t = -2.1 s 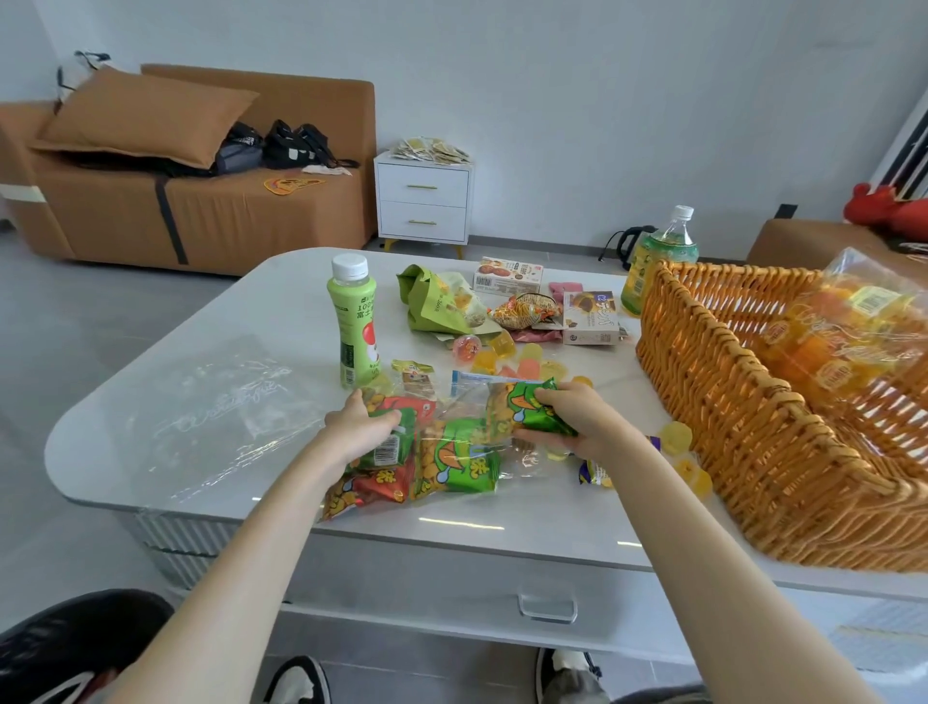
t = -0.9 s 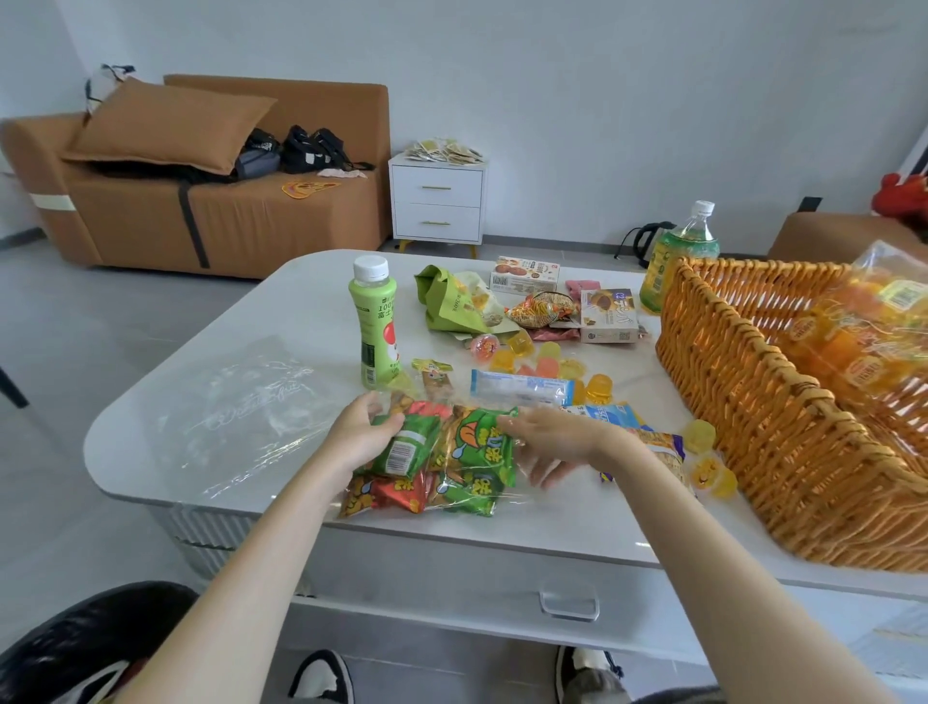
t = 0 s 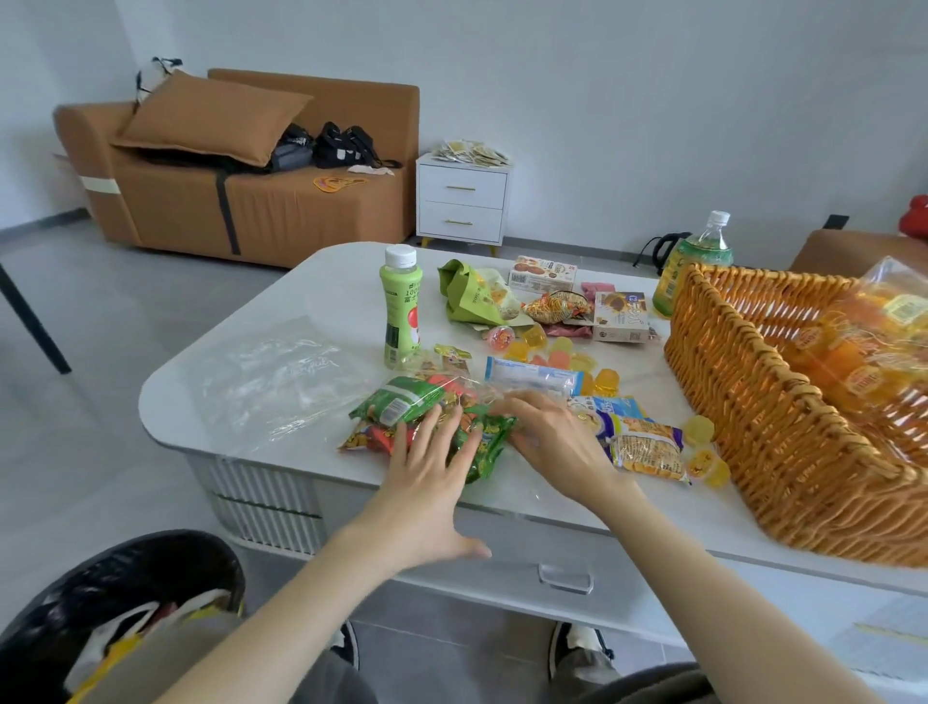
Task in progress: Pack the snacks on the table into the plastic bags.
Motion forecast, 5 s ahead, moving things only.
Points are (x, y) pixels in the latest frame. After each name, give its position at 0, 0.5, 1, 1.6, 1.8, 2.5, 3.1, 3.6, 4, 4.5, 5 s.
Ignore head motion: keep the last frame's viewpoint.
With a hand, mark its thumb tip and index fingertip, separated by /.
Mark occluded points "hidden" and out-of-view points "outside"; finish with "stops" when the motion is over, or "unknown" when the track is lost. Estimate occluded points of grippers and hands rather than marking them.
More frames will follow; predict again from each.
green snack packet: (478, 433) (473, 442) (412, 454) (419, 454) (417, 452) (418, 454) (421, 443) (420, 451) (419, 453) (400, 452) (422, 421)
left hand: (493, 542)/(475, 417) (426, 502)/(447, 488) (368, 520)/(383, 501) (368, 474)/(353, 492) (356, 462)/(356, 472) (356, 460)/(348, 481) (391, 444)/(362, 466) (364, 457)/(363, 465) (353, 472)/(361, 471) (380, 459)/(373, 473) (381, 425)/(397, 428)
right hand: (513, 434)/(494, 408) (538, 446)/(533, 443) (465, 511)/(418, 436) (479, 479)/(466, 481) (477, 467)/(477, 476) (475, 475)/(505, 466) (466, 508)/(411, 459) (482, 509)/(475, 471) (476, 501)/(489, 487) (424, 491)/(413, 438) (446, 444)/(442, 398)

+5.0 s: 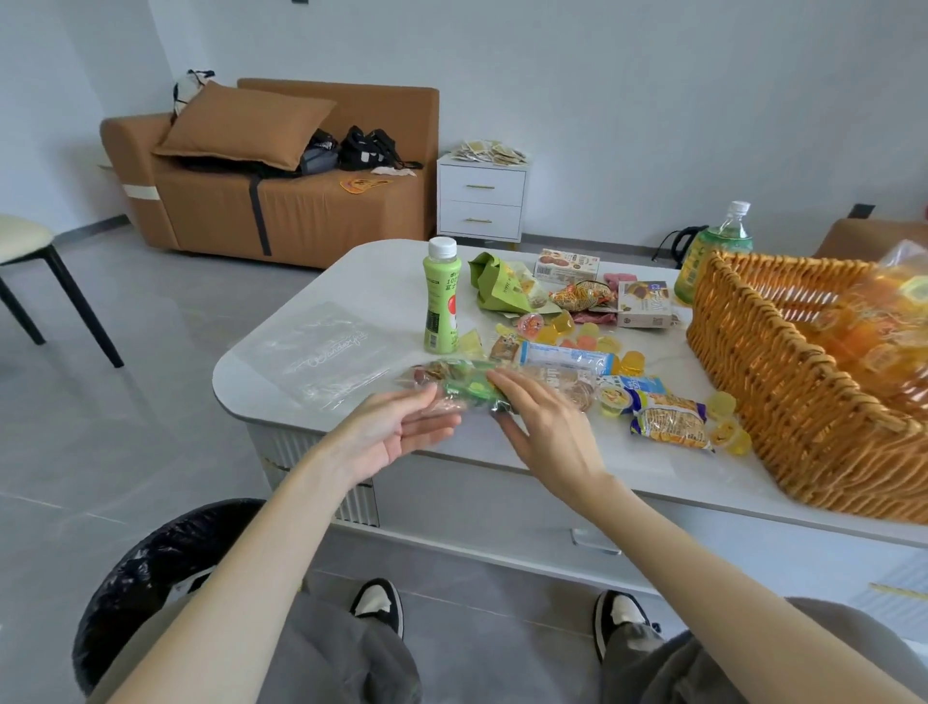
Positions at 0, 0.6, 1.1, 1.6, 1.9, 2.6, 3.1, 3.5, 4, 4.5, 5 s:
clear bag of red and green snack packets: (464, 386) (547, 294) (669, 318) (784, 269) (832, 283) (814, 351) (812, 356) (816, 338) (834, 324) stops
green snack packet: (473, 389) (591, 242) (719, 286) (847, 227) (863, 250) (823, 316) (833, 324) (823, 306) (857, 306) stops
clear pack of brown pastries: (568, 386) (568, 386) (568, 386) (568, 386) (568, 386) (568, 386) (568, 386) (568, 386) (568, 386) (558, 385) (549, 392)
left hand: (439, 392)/(453, 394) (512, 265)/(514, 303) (670, 228)/(692, 287) (774, 201)/(796, 246) (800, 285)/(770, 260) (780, 320)/(761, 275) (791, 305)/(767, 274) (755, 280)/(748, 250) (610, 290)/(608, 251) (504, 347)/(503, 320) (486, 355)/(487, 329)
right hand: (493, 411)/(488, 371) (689, 181)/(666, 232) outside/(923, 252) outside outside (808, 331)/(799, 294) (829, 365)/(819, 306) (890, 263)/(873, 244) (780, 273)/(751, 250) (586, 385)/(576, 359) (562, 422)/(549, 398)

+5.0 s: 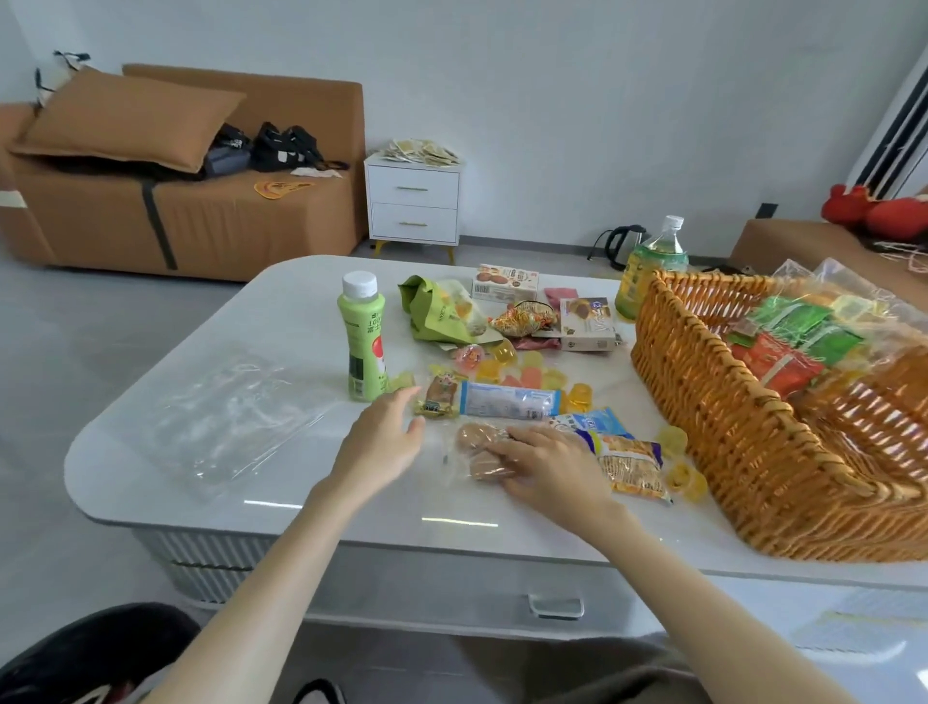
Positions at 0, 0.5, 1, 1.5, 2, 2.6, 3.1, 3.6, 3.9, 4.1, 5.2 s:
clear plastic bag with white lettering: (225, 421) (235, 414) (260, 444) (339, 498) (366, 477) (382, 477) (426, 468) (411, 455) (421, 455) (426, 469) (476, 540)
clear plastic bag: (222, 422) (227, 416) (244, 447) (301, 489) (344, 481) (345, 484) (284, 458) (264, 455) (255, 437) (236, 438) (236, 438)
clear pack of brown pastries: (493, 453) (537, 453) stops
left hand: (418, 413)/(419, 379) (299, 451)/(271, 419) (278, 436)/(281, 459) (376, 432)/(380, 455) (308, 464)/(239, 409) (254, 463)/(287, 444) (175, 495)/(177, 482) (306, 459)/(289, 427) (279, 459)/(286, 442) (318, 390)/(341, 418) (421, 468)/(423, 461)
right hand: (511, 479)/(494, 451) (503, 378)/(506, 375) (447, 382)/(436, 367) (392, 403)/(380, 410) (441, 400)/(429, 378) (476, 416)/(446, 415) (507, 428)/(480, 419) (469, 419)/(464, 417) (471, 401)/(463, 405) (479, 398)/(466, 404) (521, 472)/(540, 468)

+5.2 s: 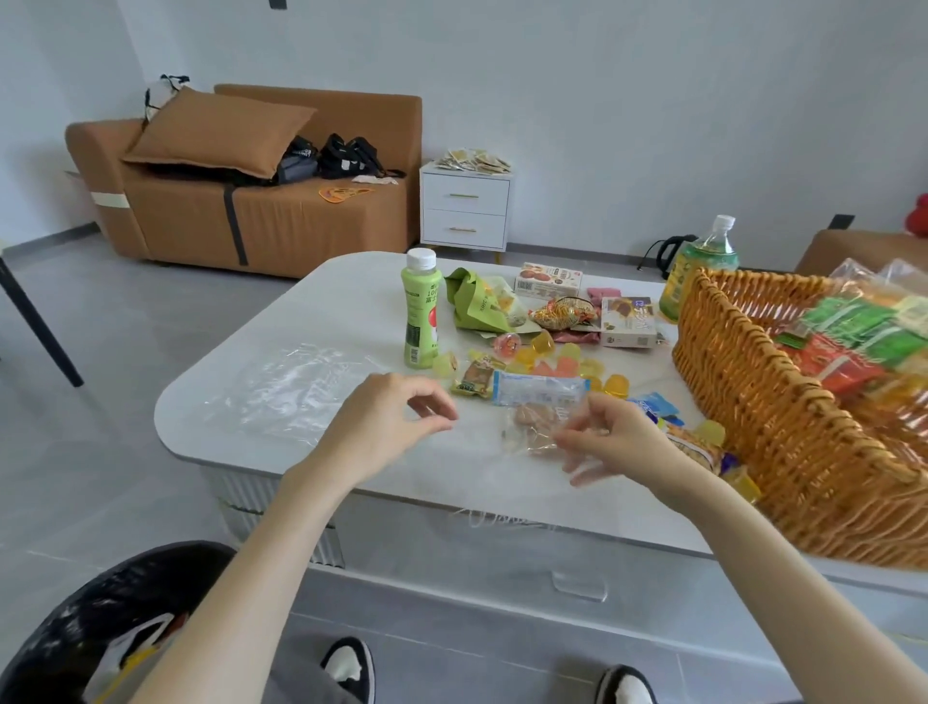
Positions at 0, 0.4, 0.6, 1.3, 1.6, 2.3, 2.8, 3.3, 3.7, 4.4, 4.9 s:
clear plastic bag with white lettering: (500, 486) (475, 562) (477, 576) (568, 365) (524, 396) (566, 463) (571, 471) (560, 461) (519, 445) (446, 389) (425, 423)
left hand: (454, 426)/(457, 418) (495, 469)/(503, 474) (499, 464)/(509, 466) (421, 343)/(386, 348) (415, 357)/(437, 358) (462, 359)/(497, 363) (470, 348)/(491, 350) (467, 357)/(485, 358) (423, 343)/(443, 344) (313, 335)/(319, 318) (505, 447)/(463, 347)
right hand: (548, 438)/(567, 436) (519, 504)/(516, 522) (514, 515)/(509, 522) (605, 387)/(606, 391) (588, 409)/(587, 419) (535, 417)/(506, 378) (524, 421)/(485, 401) (478, 500)/(503, 377) (516, 439)/(503, 401) (517, 420)/(490, 414) (538, 470)/(481, 436)

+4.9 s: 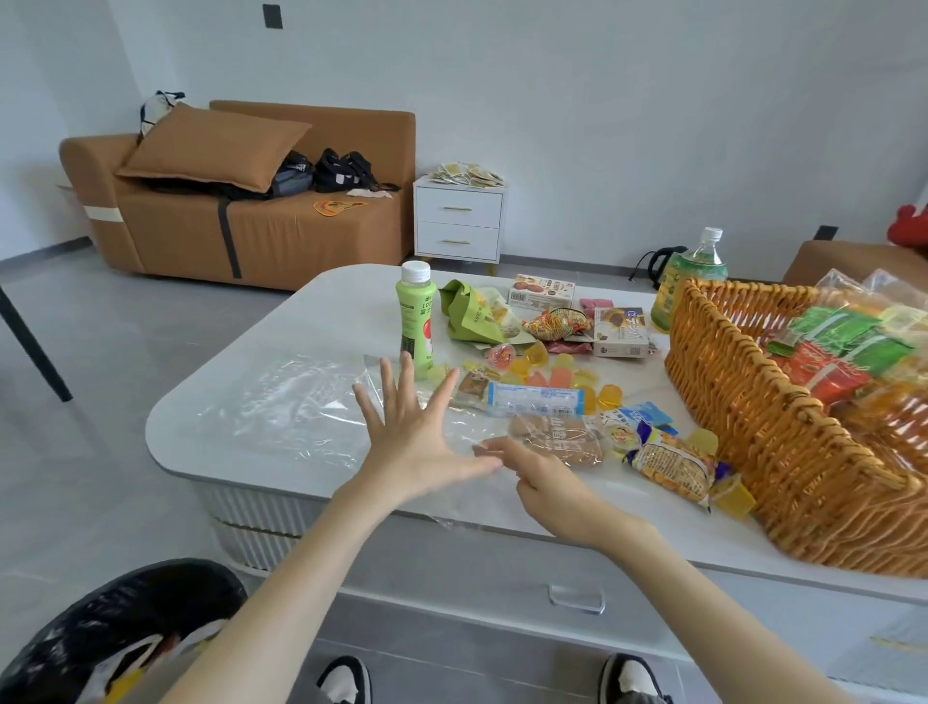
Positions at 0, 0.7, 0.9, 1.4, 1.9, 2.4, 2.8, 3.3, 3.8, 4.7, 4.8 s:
clear plastic bag with white lettering: (420, 435) (407, 427) (392, 406) (392, 406) (392, 406) (392, 406) (392, 406) (392, 406) (392, 406) (376, 407) (370, 406)
pink jelly cup: (561, 377) (561, 377) (561, 377) (559, 377) (604, 323) (633, 360) (636, 354) (636, 384) (594, 393) (497, 435) (487, 423)
pink jelly cup: (536, 380) (536, 380) (536, 380) (536, 380) (536, 380) (540, 382) (554, 363) (572, 463) (538, 454) (482, 438) (471, 432)
yellow-green jelly cup: hidden hidden hidden (514, 374) (514, 374) hidden hidden hidden (450, 446) (432, 454) (432, 454)
yellow jelly cup: hidden hidden hidden hidden hidden hidden hidden (650, 415) (616, 417) (525, 450) (514, 439)
left hand: (501, 459)/(457, 359) (469, 433)/(464, 366) (455, 391)/(462, 358) (466, 372)/(459, 343) (522, 375)/(517, 332) (516, 378)/(543, 365) (550, 371)/(552, 358) (549, 478)/(571, 457) (481, 529)/(506, 495) (441, 434)/(438, 390) (432, 418)/(427, 377)
right hand: (533, 481)/(476, 447) (545, 436)/(512, 426) (587, 376)/(573, 365) (548, 382)/(555, 357) (598, 321)/(607, 313) (621, 360)/(627, 357) (628, 350)/(634, 347) (629, 371)/(628, 374) (588, 377)/(585, 380) (498, 420)/(494, 426) (489, 408)/(481, 413)

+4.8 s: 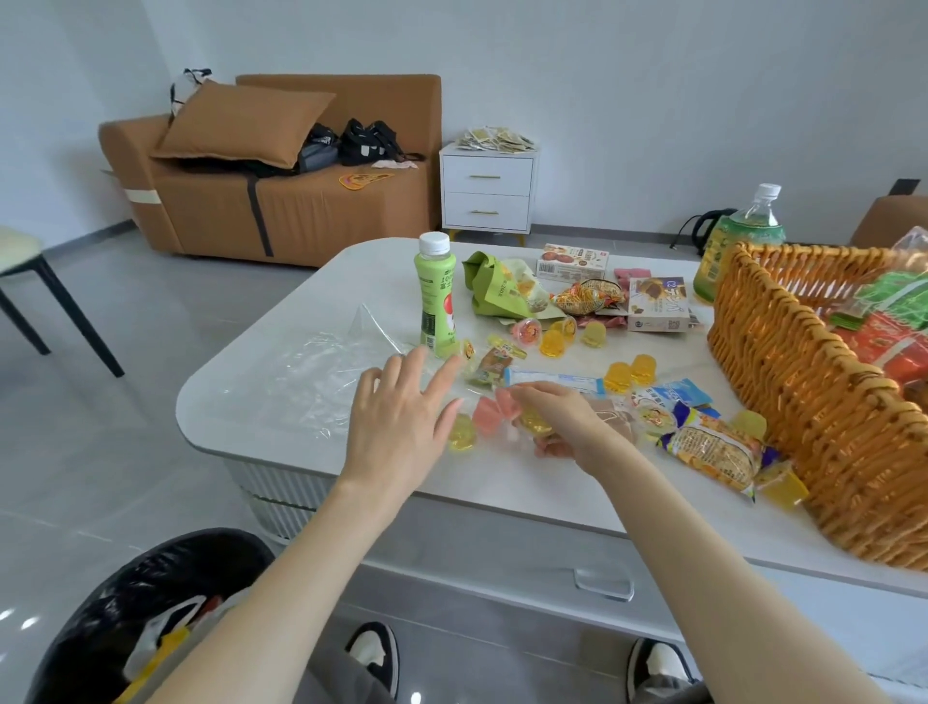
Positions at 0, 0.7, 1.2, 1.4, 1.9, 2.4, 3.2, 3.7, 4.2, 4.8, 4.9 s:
clear plastic bag with white lettering: (389, 385) (402, 394) (414, 394) (415, 392) (445, 328) (434, 339) (449, 319) (474, 372) (456, 357) (481, 350) (478, 335)
pink jelly cup: (509, 404) (441, 400) (434, 398) (434, 398) (441, 367) (407, 404) (467, 375) (496, 428) (499, 404) (519, 389) (516, 387)
pink jelly cup: (487, 415) (381, 380) (381, 380) (381, 380) (394, 345) (377, 382) (415, 359) (449, 410) (440, 396) (457, 377) (453, 375)
yellow-green jelly cup: (460, 433) (460, 433) (460, 433) (460, 433) (482, 370) (453, 410) (484, 343) (496, 411) (494, 392) (509, 376) (506, 374)
yellow jelly cup: (536, 421) (449, 399) (383, 408) (383, 408) (417, 369) (415, 356) (412, 334) (421, 403) (414, 398) (431, 369) (428, 367)
left hand: (449, 399)/(444, 355) (382, 345)/(353, 313) (385, 347)/(357, 311) (384, 354)/(356, 316) (378, 331)/(357, 305) (418, 302)/(423, 306) (385, 270)/(385, 296) (416, 346)/(430, 355) (405, 305)/(407, 329) (402, 332)/(423, 342) (406, 333)/(415, 332)
right hand: (511, 388)/(503, 393) (441, 377)/(438, 360) (494, 382)/(516, 361) (497, 366)/(494, 376) (456, 243)/(451, 262) (399, 224)/(415, 244) (501, 221)/(500, 244) (502, 247)/(491, 294) (506, 355)/(485, 361) (538, 339)/(517, 337) (531, 331)/(510, 334)

